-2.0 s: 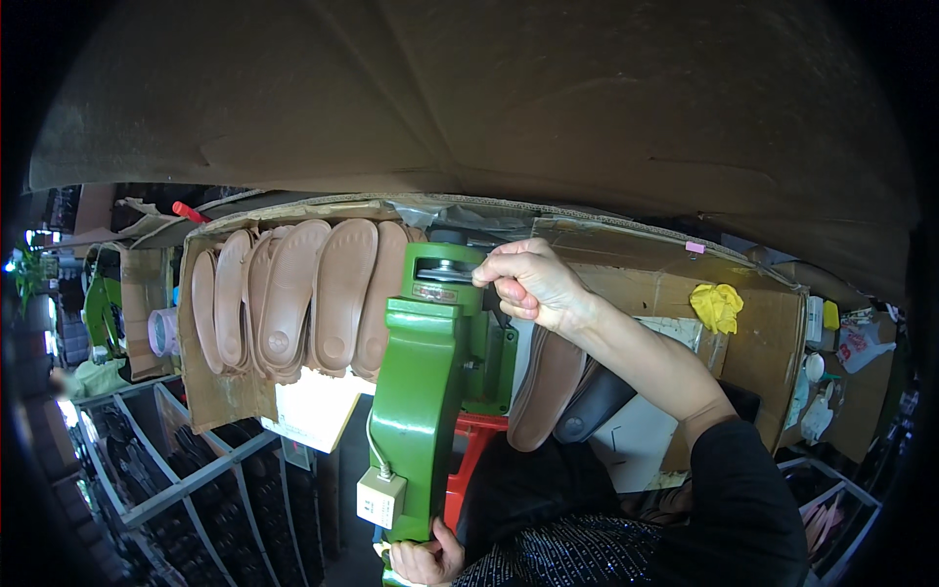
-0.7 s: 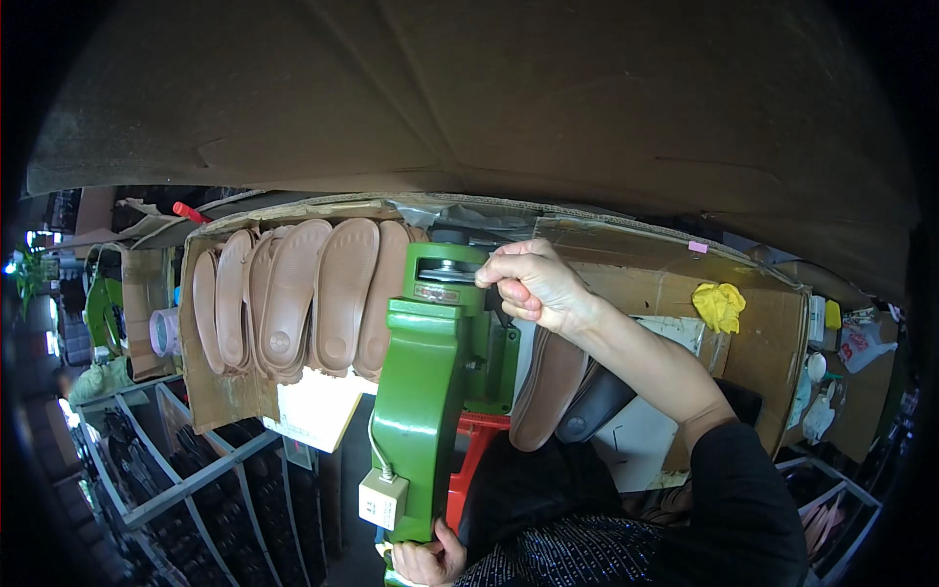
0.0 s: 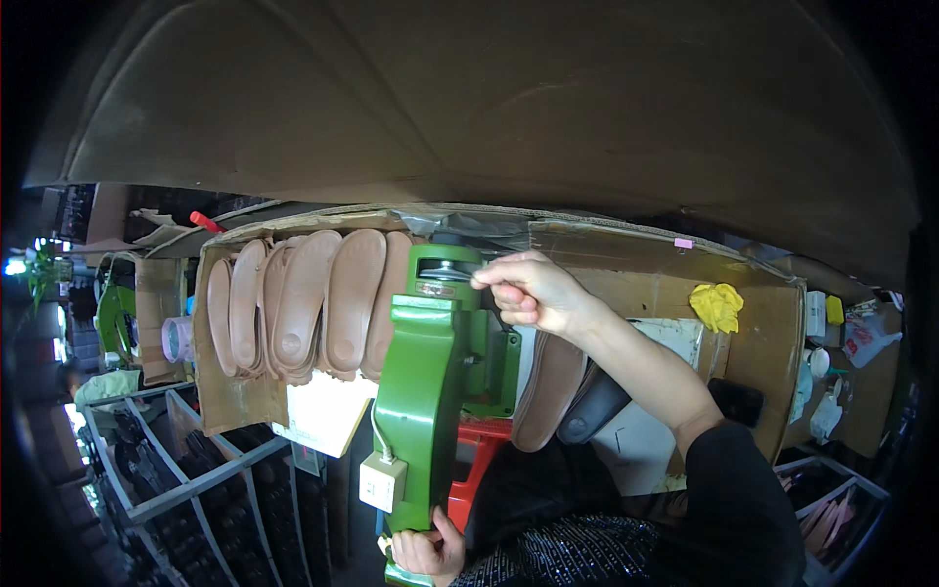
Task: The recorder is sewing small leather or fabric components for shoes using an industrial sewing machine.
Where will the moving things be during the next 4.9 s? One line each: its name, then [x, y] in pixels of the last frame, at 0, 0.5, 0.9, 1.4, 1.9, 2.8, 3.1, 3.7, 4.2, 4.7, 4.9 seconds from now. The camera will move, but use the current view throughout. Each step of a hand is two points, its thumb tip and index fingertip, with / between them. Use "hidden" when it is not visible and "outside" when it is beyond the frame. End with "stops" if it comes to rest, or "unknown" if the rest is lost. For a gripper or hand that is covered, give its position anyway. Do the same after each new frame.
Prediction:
small thin metal blade: [467, 276] [543, 480] [503, 565] [509, 582] [523, 568] [523, 565] [520, 564] [525, 568] [526, 570] [520, 570] [516, 570]
left hand: [434, 510]/[439, 543] [504, 546]/[494, 544] [506, 573]/[503, 561] [512, 586]/[510, 582] [524, 573]/[524, 568] [524, 572]/[523, 554] [522, 572]/[521, 556] [524, 574]/[524, 563] [525, 577]/[527, 566] unknown
right hand: [485, 276]/[489, 286] [556, 478]/[541, 497] [515, 563]/[512, 575] [520, 583]/outside [533, 571]/[531, 579] [534, 569]/[521, 572] [532, 568]/[521, 571] [535, 570]/[527, 575] [536, 572]/[528, 575] [530, 573]/[521, 575] [527, 572]/[518, 574]

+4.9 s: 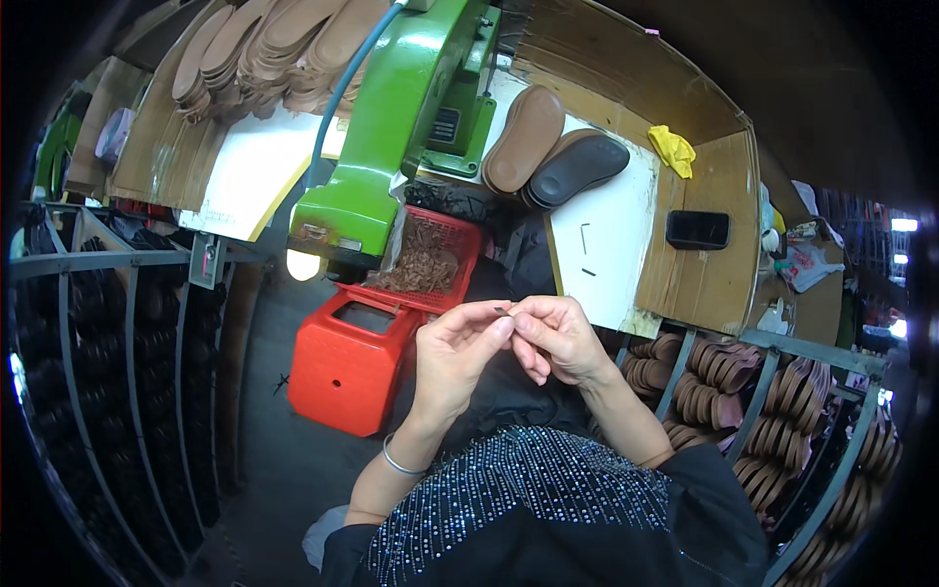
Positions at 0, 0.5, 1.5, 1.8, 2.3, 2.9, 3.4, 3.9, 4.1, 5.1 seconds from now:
small thin metal blade: [503, 311] [496, 319] [489, 319] [513, 279] [554, 9] outside stops
left hand: [504, 324]/[506, 302] [495, 330]/[493, 308] [489, 332]/[474, 294] [505, 337]/[485, 293] [450, 175]/[430, 157] [397, 143]/[379, 161] [399, 143]/[379, 158] [345, 204]/[334, 225] [376, 183]/[359, 198] [362, 234]/[357, 250]
right hand: [521, 316]/[504, 328] [513, 320]/[497, 336] [510, 321]/[497, 335] [529, 284]/[511, 298] [572, 15]/[562, 21] outside stops

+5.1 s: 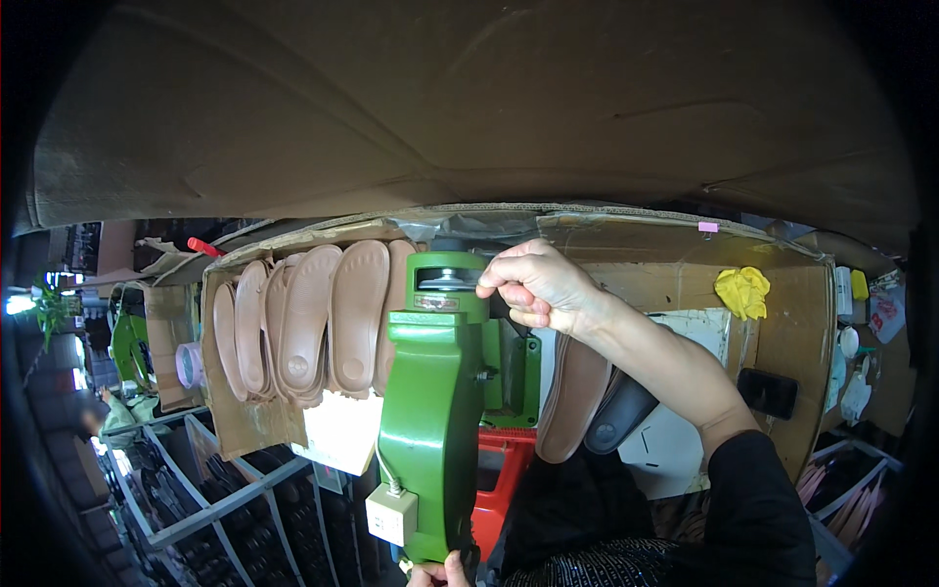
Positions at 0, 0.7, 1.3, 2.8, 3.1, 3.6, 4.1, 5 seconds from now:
small thin metal blade: [471, 283] [473, 283] [473, 284] [470, 280] [523, 303] [554, 365] [544, 398] [535, 411]
right hand: [489, 279]/[492, 291] [489, 277]/[490, 290] [490, 281]/[491, 292] [489, 278]/[492, 290] [536, 308]/[527, 327] [572, 369]/[558, 395] [561, 399]/[544, 421] [552, 412]/[540, 431]

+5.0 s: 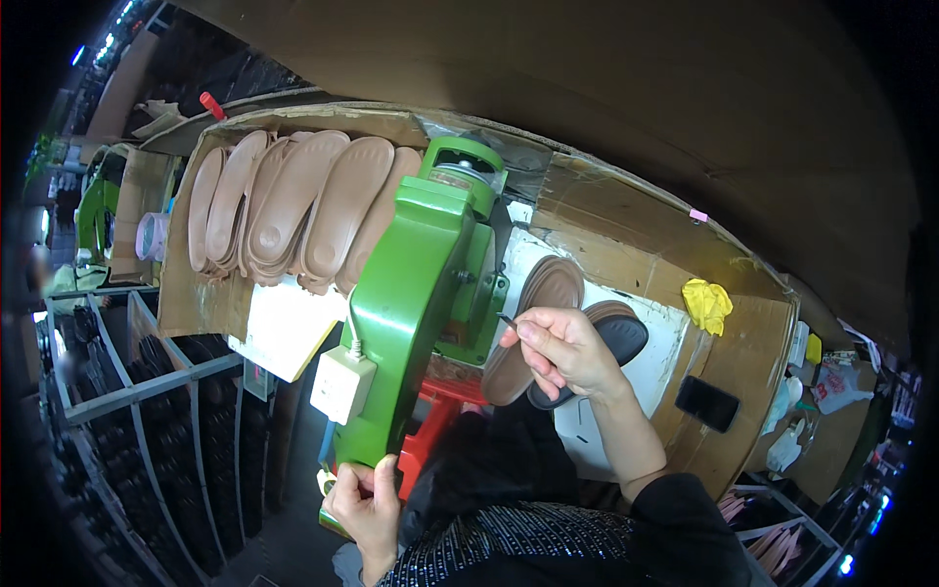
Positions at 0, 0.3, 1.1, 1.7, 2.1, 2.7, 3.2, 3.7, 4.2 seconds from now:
small thin metal blade: [508, 320] [502, 320] [501, 180] [488, 180] [486, 180] [484, 181] [483, 181] [479, 180] [488, 182]
left hand: [384, 458]/[372, 488] [385, 458]/[373, 488] [387, 471]/[371, 489] [372, 492]/[366, 500] [372, 483]/[362, 487] [371, 486]/[361, 493] [378, 476]/[363, 488] stops
right hand: [526, 323]/[506, 345] [522, 325]/[503, 345] [520, 182]/[514, 197] [504, 180]/[499, 195] stops

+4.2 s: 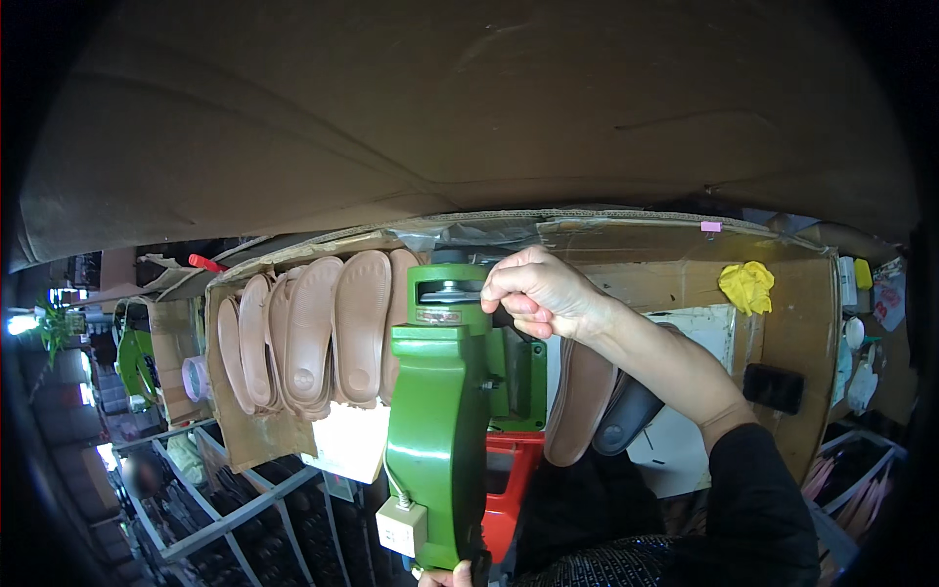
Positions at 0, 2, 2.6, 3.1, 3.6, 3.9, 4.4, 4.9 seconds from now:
small thin metal blade: [477, 293] [471, 296] [476, 296] [474, 295] [471, 295] [468, 290] [549, 421] [547, 557]
left hand: [461, 561]/[454, 575] [462, 567]/[454, 576] [464, 563]/[456, 571] [460, 564]/[453, 570] [452, 564]/[446, 569] [457, 565]/[453, 577] [470, 556]/[470, 570] [549, 567]/[547, 544]

